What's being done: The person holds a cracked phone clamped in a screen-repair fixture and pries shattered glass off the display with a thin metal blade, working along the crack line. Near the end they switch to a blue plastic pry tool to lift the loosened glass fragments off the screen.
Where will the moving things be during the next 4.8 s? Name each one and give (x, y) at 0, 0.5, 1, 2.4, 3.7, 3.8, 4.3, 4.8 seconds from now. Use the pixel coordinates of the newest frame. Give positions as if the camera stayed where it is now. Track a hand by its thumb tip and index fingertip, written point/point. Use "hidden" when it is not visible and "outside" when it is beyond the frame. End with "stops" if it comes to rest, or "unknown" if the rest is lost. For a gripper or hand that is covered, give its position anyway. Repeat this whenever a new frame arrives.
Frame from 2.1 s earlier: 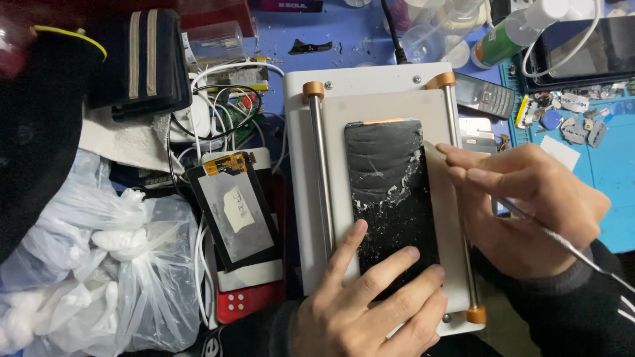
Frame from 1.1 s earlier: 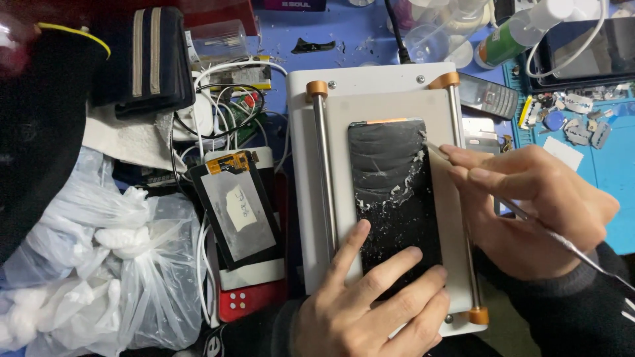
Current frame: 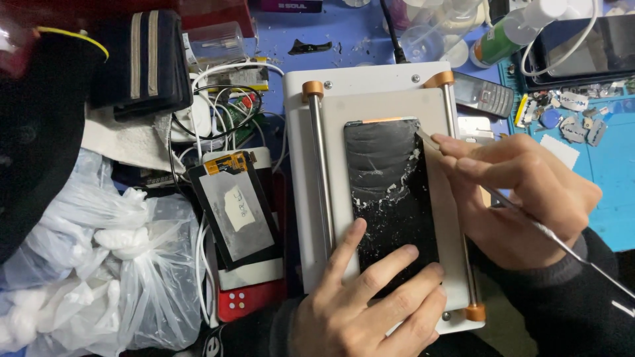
thin metal blade tool: (528, 218) (526, 219) (525, 213) (529, 211) (547, 221) (551, 202) (546, 189) (534, 198)
left hand: (438, 325)/(434, 292) (434, 317)/(434, 291) (436, 319)/(435, 293) (436, 319)/(435, 293) (434, 317)/(433, 293) (436, 317)/(434, 293) (437, 308)/(435, 292) (441, 310)/(432, 291)
right hand: (446, 166)/(468, 175) (448, 166)/(468, 176) (450, 163)/(468, 173) (453, 160)/(472, 171) (467, 175)/(506, 173) (477, 168)/(522, 157) (476, 157)/(517, 163) (475, 163)/(508, 163)

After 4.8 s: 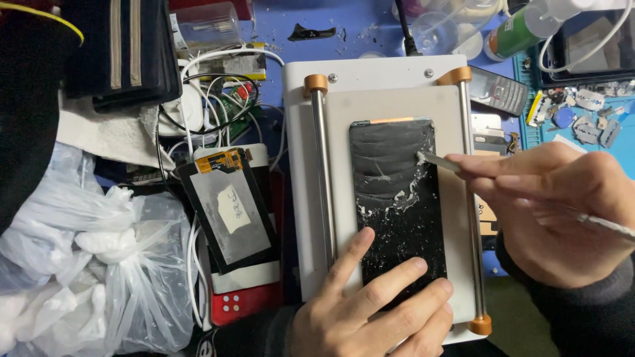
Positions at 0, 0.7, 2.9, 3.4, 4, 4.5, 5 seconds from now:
thin metal blade tool: (552, 208) (548, 207) outside stops
blue plastic pry pick: hidden hidden hidden hidden outside outside (460, 216)
right hand: (492, 171)/(532, 174) (484, 177)/(524, 177) outside outside outside outside (469, 231)/(476, 225)

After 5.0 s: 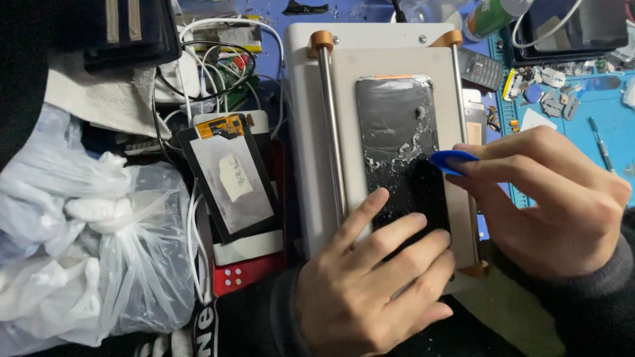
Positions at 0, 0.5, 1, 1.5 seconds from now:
blue plastic pry pick: (454, 162) (434, 147) (458, 169) (437, 152)
left hand: (450, 312)/(448, 258) (421, 291)/(426, 264) (422, 279)/(423, 261) (424, 276)/(426, 260)
right hand: (462, 176)/(470, 166) (440, 173)/(447, 156) (444, 191)/(454, 174) (437, 176)/(445, 162)

